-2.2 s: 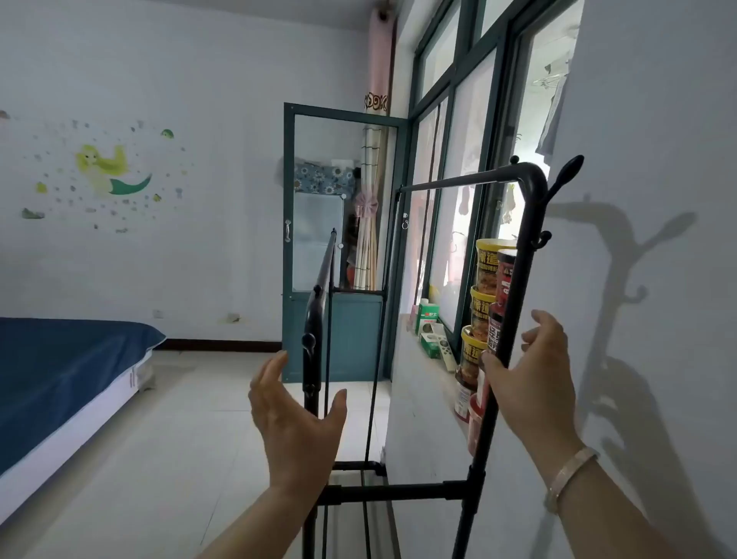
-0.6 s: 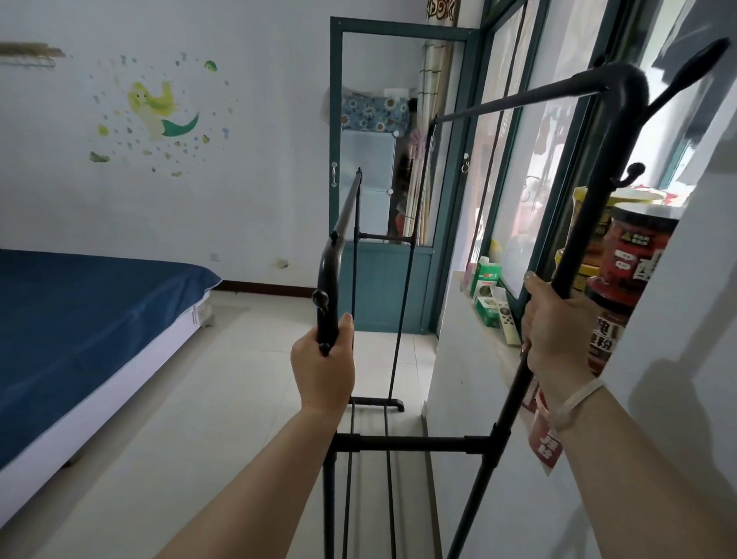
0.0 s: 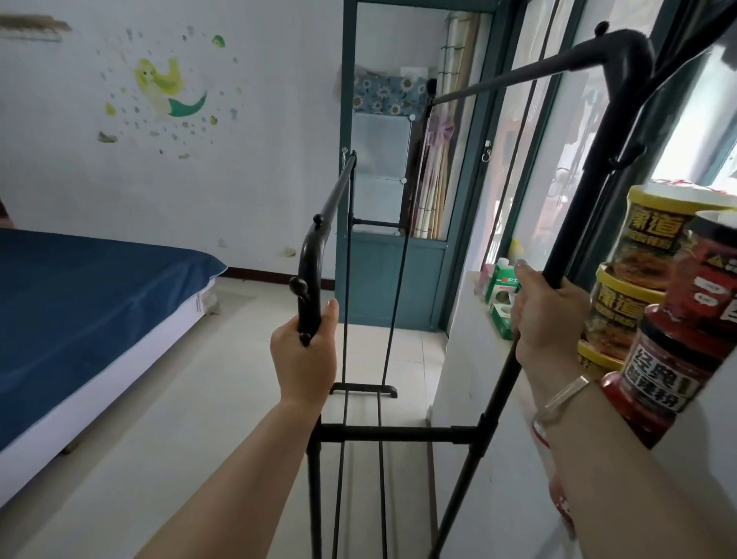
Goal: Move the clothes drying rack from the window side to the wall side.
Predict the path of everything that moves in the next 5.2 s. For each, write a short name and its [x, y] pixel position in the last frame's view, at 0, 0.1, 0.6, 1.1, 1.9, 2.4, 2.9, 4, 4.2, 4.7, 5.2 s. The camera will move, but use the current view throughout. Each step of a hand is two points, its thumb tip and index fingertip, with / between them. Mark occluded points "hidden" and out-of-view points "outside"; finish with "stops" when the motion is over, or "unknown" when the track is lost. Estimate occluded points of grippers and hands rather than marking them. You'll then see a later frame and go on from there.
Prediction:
black metal clothes drying rack: [394, 305] [386, 299] [335, 255] [338, 231] [347, 206] [329, 195] [333, 185] [306, 173] [303, 170] [304, 166] [291, 160]
left hand: [334, 302]/[336, 347] [328, 296]/[330, 337] [292, 260]/[289, 291] [301, 236]/[305, 254] [314, 210]/[318, 223] [299, 198]/[299, 212] [306, 188]/[307, 202] [286, 175]/[289, 186] [285, 171]/[287, 182] [287, 167]/[292, 175] [276, 162]/[280, 169]
right hand: [516, 260]/[517, 293] [504, 254]/[513, 283] [430, 225]/[440, 246] [417, 204]/[429, 221] [402, 185]/[416, 197] [378, 176]/[388, 186] [374, 167]/[383, 176] [341, 156]/[350, 164] [337, 155]/[344, 162] [332, 150]/[338, 155] [318, 145]/[324, 151]

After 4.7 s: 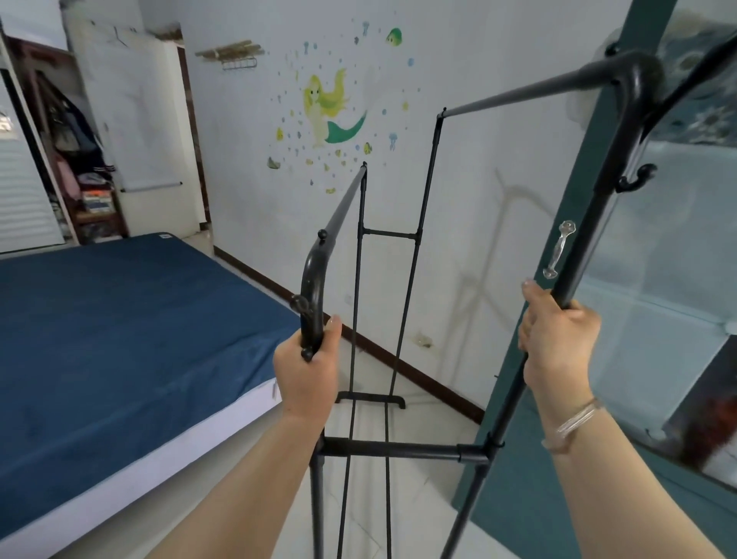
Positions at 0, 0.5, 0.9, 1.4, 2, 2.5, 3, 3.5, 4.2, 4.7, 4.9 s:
black metal clothes drying rack: [401, 320] [390, 290] [382, 276] [376, 264] [369, 250] [352, 237] [341, 227] [335, 224] [347, 217] [353, 215] [354, 215]
left hand: [337, 319]/[338, 358] [345, 271]/[344, 298] [345, 249]/[340, 274] [371, 237]/[377, 257] [370, 221]/[374, 238] [355, 206]/[358, 220] [354, 198]/[359, 210] [352, 193]/[355, 203] [381, 186]/[386, 195] [388, 186]/[387, 189] [388, 193]/[383, 185]
right hand: [526, 280]/[546, 305] [483, 236]/[498, 259] [461, 219]/[475, 236] [465, 206]/[478, 220] [448, 194]/[458, 206] [419, 182]/[428, 193] [406, 176]/[414, 185] [398, 173]/[406, 181] [411, 168]/[418, 175] [414, 165]/[423, 159] [404, 156]/[408, 149]

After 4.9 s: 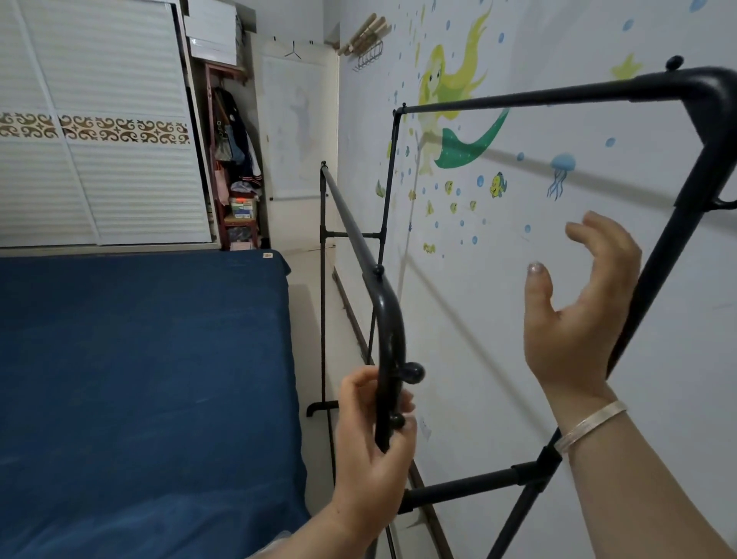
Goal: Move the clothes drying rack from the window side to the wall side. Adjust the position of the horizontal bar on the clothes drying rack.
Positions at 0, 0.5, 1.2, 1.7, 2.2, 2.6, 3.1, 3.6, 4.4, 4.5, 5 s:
black metal clothes drying rack: [412, 334] [387, 338] [387, 338] [373, 303] [360, 297] [360, 296] [317, 271] [337, 269] [363, 273] [361, 275] [341, 290]
left hand: [414, 411]/[399, 372] [243, 314]/[244, 264] [321, 221]/[337, 183] [345, 235]/[373, 231] [373, 246]/[378, 246] [422, 281]/[417, 274] [396, 238]/[423, 199] [347, 182]/[322, 183] [370, 190]/[356, 181] [369, 187]/[359, 177] [395, 253]/[425, 227]
right hand: [542, 262]/[568, 234] [317, 92]/[330, 79] [240, 212]/[304, 157] [341, 258]/[365, 249] [413, 293]/[408, 294] [503, 361]/[490, 348] [369, 249]/[423, 214] [342, 202]/[361, 193] [370, 203]/[382, 200] [368, 208]/[382, 193] [413, 272]/[455, 252]

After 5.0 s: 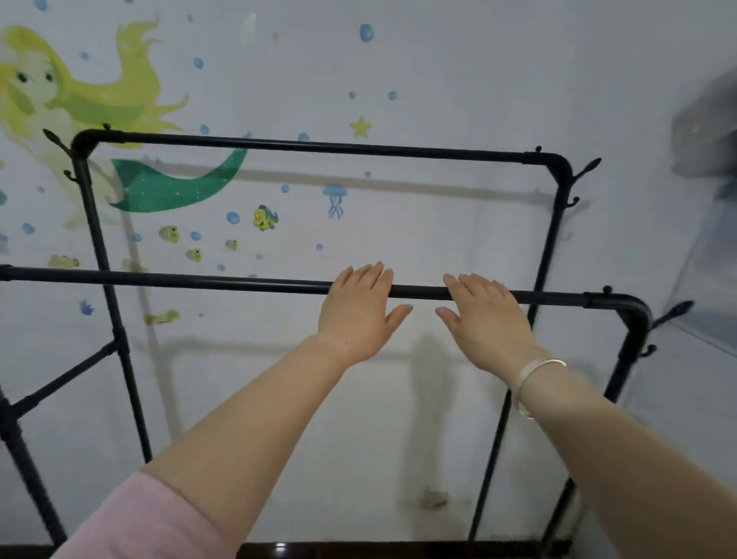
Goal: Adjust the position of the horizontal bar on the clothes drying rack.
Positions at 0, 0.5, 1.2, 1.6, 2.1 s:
black metal clothes drying rack: [311, 398] [337, 368] [356, 366] [338, 371] [322, 381]
left hand: [406, 302]/[388, 270] [489, 298]/[449, 300] [471, 291]/[437, 286] [334, 290]/[304, 266] [324, 302]/[280, 261]
right hand: [440, 305]/[448, 274] [541, 291]/[556, 306] [522, 277]/[543, 296] [442, 307]/[447, 280] [402, 315]/[425, 266]

